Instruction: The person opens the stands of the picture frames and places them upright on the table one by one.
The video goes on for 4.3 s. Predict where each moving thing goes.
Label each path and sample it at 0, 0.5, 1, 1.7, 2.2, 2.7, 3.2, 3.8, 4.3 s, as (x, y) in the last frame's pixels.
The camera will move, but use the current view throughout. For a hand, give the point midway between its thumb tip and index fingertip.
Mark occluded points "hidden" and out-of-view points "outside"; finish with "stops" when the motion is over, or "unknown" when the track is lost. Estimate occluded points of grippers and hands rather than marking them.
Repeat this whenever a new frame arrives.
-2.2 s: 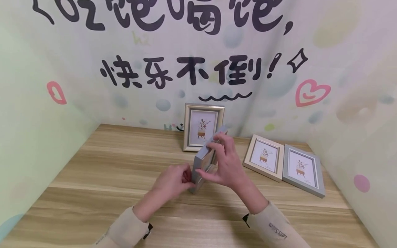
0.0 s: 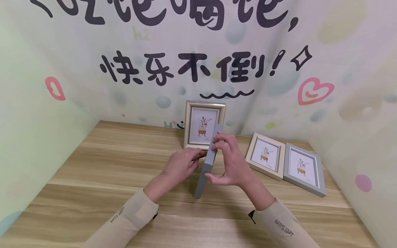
gray picture frame with pink flower photo: (208, 161) (209, 161) (209, 162) (209, 161) (208, 161) (205, 159) (197, 152) (186, 141) (163, 124)
left hand: (202, 157) (200, 163) (195, 183) (196, 187) (196, 187) (190, 183) (177, 173) (166, 159) (144, 135)
right hand: (209, 159) (209, 159) (209, 159) (209, 160) (219, 145) (213, 153) (214, 148) (204, 144) (184, 138)

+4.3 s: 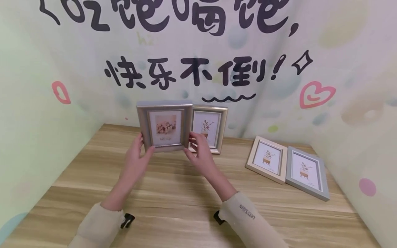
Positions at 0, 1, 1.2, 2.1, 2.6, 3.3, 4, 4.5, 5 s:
left hand: (147, 138) (146, 133) (147, 134) (147, 134) (177, 138) (213, 154) (237, 160) (249, 166) (249, 168)
right hand: (186, 141) (176, 144) (175, 145) (181, 149) (217, 151) (259, 161) (275, 169) stops

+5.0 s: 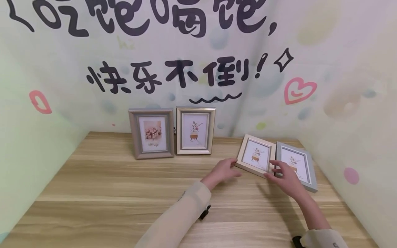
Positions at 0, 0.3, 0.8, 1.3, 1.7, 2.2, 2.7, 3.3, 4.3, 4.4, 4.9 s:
light wood picture frame with plant print: (256, 156) (253, 158) (253, 157) (252, 157) (251, 158) (253, 149) (254, 141) (254, 142) (245, 148) (243, 149) (240, 154)
left hand: (239, 166) (234, 166) (236, 161) (234, 161) (234, 161) (233, 156) (231, 151) (228, 150) (223, 155) (221, 155) (219, 159)
right hand: (266, 168) (266, 168) (265, 169) (265, 171) (266, 170) (269, 162) (271, 155) (267, 158) (259, 160) stops

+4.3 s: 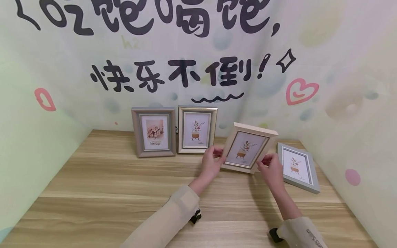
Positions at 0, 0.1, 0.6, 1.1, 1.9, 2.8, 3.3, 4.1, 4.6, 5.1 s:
light wood picture frame with plant print: (246, 148) (245, 149) (242, 153) (242, 155) (241, 155) (246, 160) (249, 162) (252, 165) stops
left hand: (224, 154) (223, 155) (220, 158) (221, 161) (221, 161) (228, 171) (233, 178) (234, 177) (249, 165) (247, 164)
right hand: (261, 160) (260, 160) (258, 161) (262, 151) (242, 146) (243, 152) (248, 158) (254, 163) stops

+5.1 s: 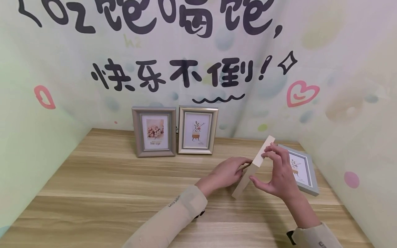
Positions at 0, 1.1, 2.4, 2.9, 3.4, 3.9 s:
left hand: (247, 165) (241, 166) (235, 185) (232, 181) stops
right hand: (257, 165) (257, 165) (254, 164) (250, 161) (258, 156) (266, 155)

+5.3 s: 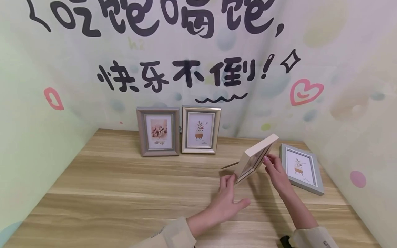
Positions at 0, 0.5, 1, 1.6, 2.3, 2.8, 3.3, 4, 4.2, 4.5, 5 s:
light wood picture frame with plant print: (255, 159) (254, 157) (250, 141) (244, 137) (241, 135) stops
left hand: (241, 186) (238, 176) (231, 152) (227, 145) (228, 147) (228, 148) (227, 148) (237, 147) (244, 150) (251, 155) (261, 163)
right hand: (265, 155) (266, 155) (265, 145) (259, 139) (256, 139) (255, 139) (253, 140) (267, 142) (277, 145) (293, 152) (310, 163)

